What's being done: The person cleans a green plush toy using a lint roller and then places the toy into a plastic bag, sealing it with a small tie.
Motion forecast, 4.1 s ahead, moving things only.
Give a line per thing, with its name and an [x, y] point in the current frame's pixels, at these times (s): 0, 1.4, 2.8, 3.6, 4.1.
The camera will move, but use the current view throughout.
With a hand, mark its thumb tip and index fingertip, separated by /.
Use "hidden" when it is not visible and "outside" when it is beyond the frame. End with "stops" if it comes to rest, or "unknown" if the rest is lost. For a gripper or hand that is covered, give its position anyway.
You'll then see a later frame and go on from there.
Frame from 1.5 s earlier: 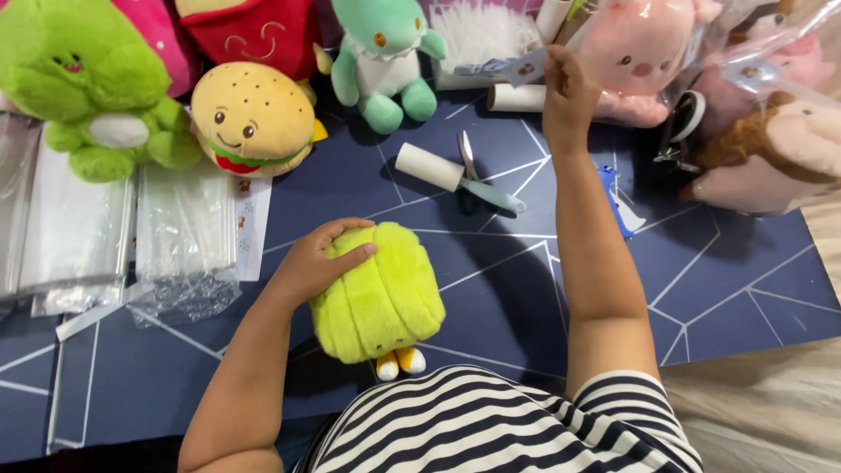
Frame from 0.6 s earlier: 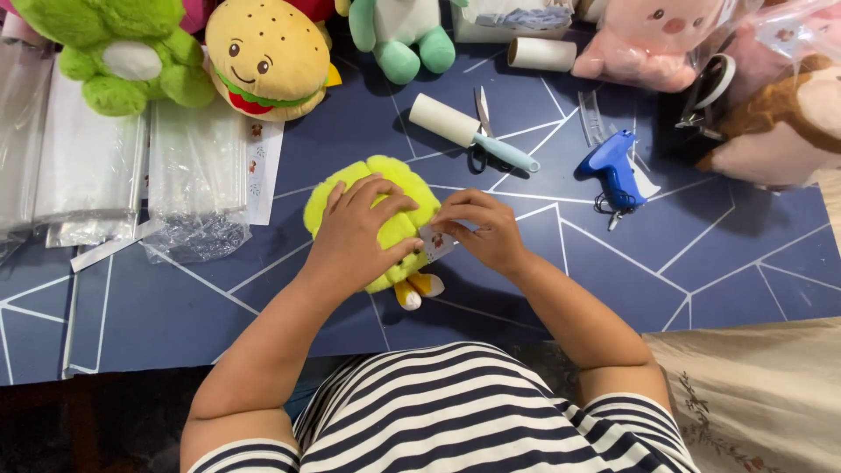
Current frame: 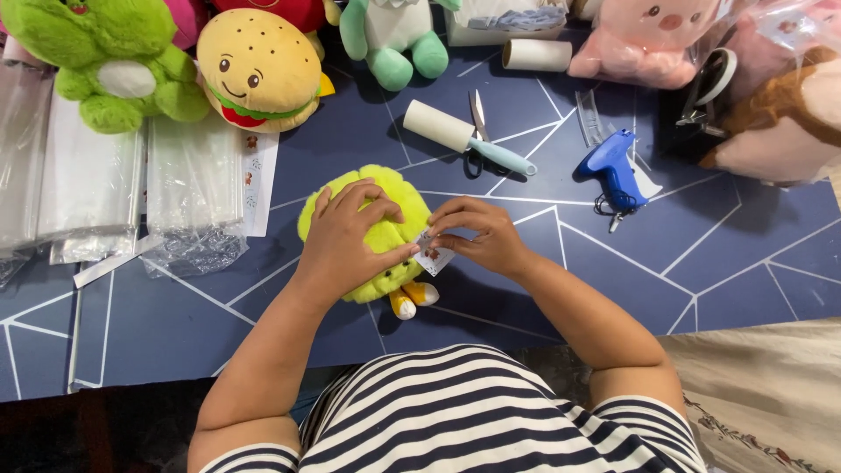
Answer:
blue tagging gun: [615, 169] [466, 301] [430, 285] stops
left hand: [414, 247]/[398, 224] [413, 251]/[400, 226] [410, 248]/[402, 240] stops
right hand: [428, 240]/[429, 232] [461, 307]/[462, 270] [448, 270]/[442, 258] [431, 269]/[435, 251] [433, 271]/[440, 261]

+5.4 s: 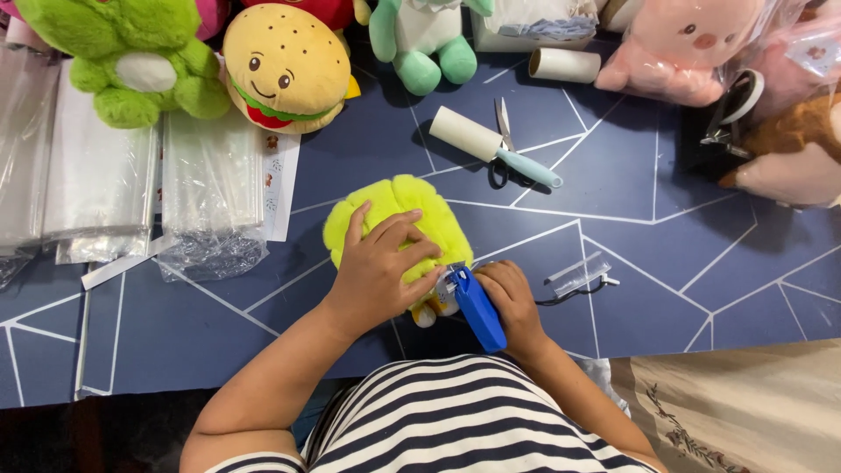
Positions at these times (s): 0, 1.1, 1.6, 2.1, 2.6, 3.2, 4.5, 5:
lime green plush toy with orange feet: [398, 244] [378, 231] [408, 214] [413, 190] [413, 189] [414, 187] [412, 197] [412, 197]
small printed paper tag: [447, 282] [431, 262] [439, 257] [450, 235] [450, 235] [450, 234] [448, 250] [448, 250]
blue tagging gun: [477, 307] [615, 189] [631, 207] stops
clear plastic bag: hidden hidden hidden hidden hidden [212, 184] [341, 310] [378, 299]
clear plastic bag: hidden hidden hidden hidden hidden hidden [315, 335] [115, 350]
left hand: [442, 266]/[436, 257] [378, 285]/[318, 203] [383, 246]/[360, 185] [230, 258]/[209, 233] [226, 226]/[209, 222] [230, 216]/[212, 189] [340, 333]/[305, 321] outside
right hand: [467, 306]/[471, 275] [611, 217]/[638, 181] [408, 254]/[401, 209] [423, 232]/[434, 188] [422, 232]/[434, 188] [422, 232]/[433, 188] [372, 254]/[367, 254] [474, 251]/[475, 248]

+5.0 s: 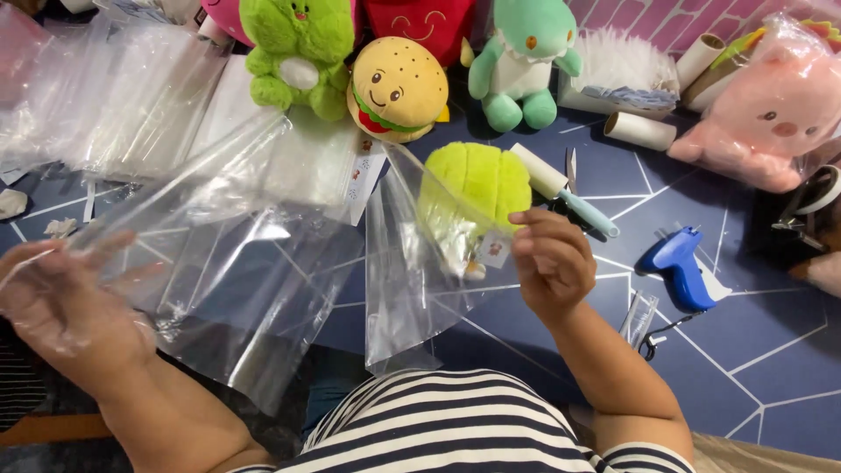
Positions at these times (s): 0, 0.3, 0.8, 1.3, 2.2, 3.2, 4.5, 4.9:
lime green plush toy with orange feet: [474, 200] [474, 200] [474, 200] [474, 200] [474, 200] [509, 229] [481, 270] [474, 298]
small printed paper tag: [494, 248] [494, 248] [494, 248] [494, 248] [494, 248] [557, 275] [551, 286] [518, 321]
clear plastic bag: [427, 269] [422, 275] [416, 276] [416, 270] [455, 272] [320, 244] [368, 257] [402, 224]
clear plastic bag: [217, 256] [146, 196] [206, 171] [222, 139] stops
left hand: [59, 252]/[55, 244] [12, 220]/[18, 205] [229, 208]/[244, 196] [228, 201]/[207, 162] [395, 237]/[398, 198] [421, 255]/[393, 227] [422, 248]/[423, 258] [451, 268]/[460, 241]
right hand: [520, 247]/[521, 245] [492, 299]/[492, 298] [477, 305]/[476, 304] [473, 304]/[472, 302] [508, 280]/[539, 291] [554, 230]/[561, 174] [524, 245]/[497, 207] [492, 245]/[502, 186]

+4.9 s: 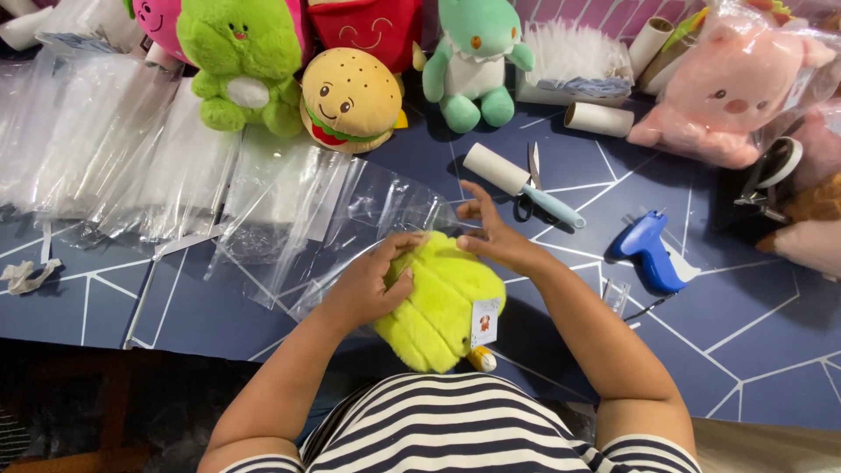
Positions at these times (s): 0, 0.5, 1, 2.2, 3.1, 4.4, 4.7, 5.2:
lime green plush toy with orange feet: [440, 302] [446, 305] [453, 303] [447, 275] [447, 247] [421, 202] [415, 190] [395, 186]
small printed paper tag: [485, 322] [487, 348] [488, 351] [480, 323] [474, 288] [470, 232] [460, 223] [442, 208]
clear plastic bag: [361, 234] [384, 228] [414, 224] [431, 215] [433, 216] [413, 206] [415, 212] [404, 217]
left hand: [411, 275]/[419, 247] [395, 323]/[390, 286] [405, 323]/[397, 280] [403, 275]/[392, 270] [399, 256]/[413, 239] [385, 268]/[407, 246] [408, 294]/[426, 252] [428, 207]/[441, 182]
right hand: [457, 246]/[464, 185] [491, 273]/[469, 239] [500, 331]/[499, 271] [482, 314]/[502, 278] [489, 274]/[506, 263] [454, 235]/[478, 196] [472, 225]/[481, 204] [483, 192]/[472, 176]

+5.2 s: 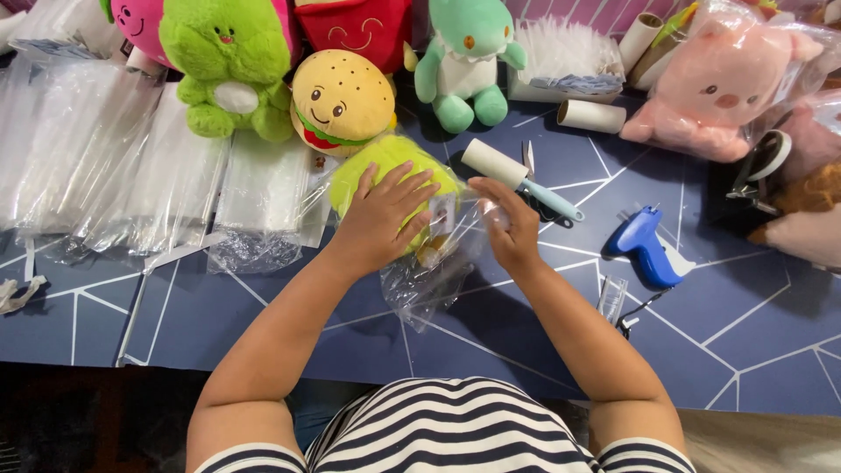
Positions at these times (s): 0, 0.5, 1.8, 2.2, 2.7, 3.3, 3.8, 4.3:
lime green plush toy with orange feet: [394, 194] [399, 203] [393, 194] [407, 205] [412, 209] stops
small printed paper tag: [442, 214] [452, 211] [445, 215] [457, 233] [464, 239] [464, 237] [458, 239] [455, 245]
clear plastic bag: [405, 226] [412, 232] [415, 226] [423, 241] [426, 233] [424, 232] stops
left hand: [430, 215]/[440, 189] [441, 194]/[442, 152] [394, 309]/[395, 307] [368, 334]/[386, 333] [382, 327]/[388, 320] [378, 329]/[382, 299] [370, 309]/[373, 322] [397, 312]/[422, 308]
right hand: [483, 198]/[472, 182] [486, 269]/[482, 268] [501, 245]/[506, 225] [521, 267]/[512, 277] [518, 266]/[518, 271] [514, 288]/[503, 266] [498, 260]/[504, 266] [484, 257]/[504, 260]

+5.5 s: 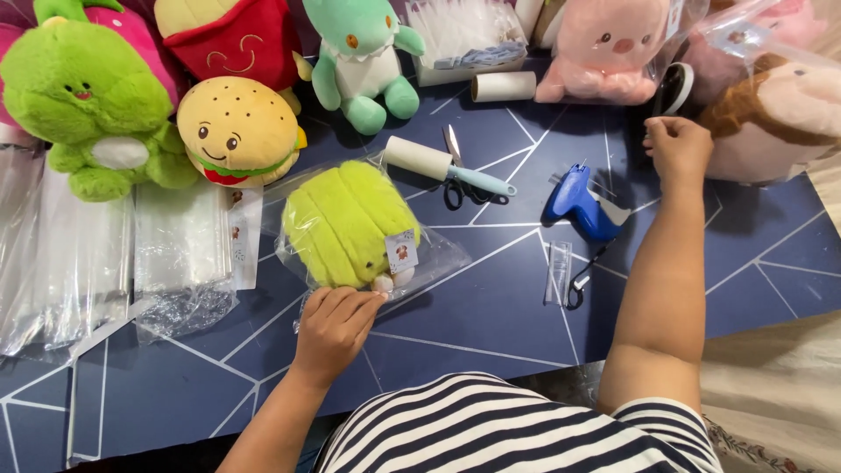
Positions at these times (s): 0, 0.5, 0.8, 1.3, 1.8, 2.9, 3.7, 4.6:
right hand: [656, 123]/[646, 122] [681, 113]/[666, 136] [704, 124]/[696, 135] [682, 146]/[677, 161] [574, 213]/[571, 230] [402, 282]/[432, 293] [406, 286]/[426, 295] [390, 300]/[384, 291]

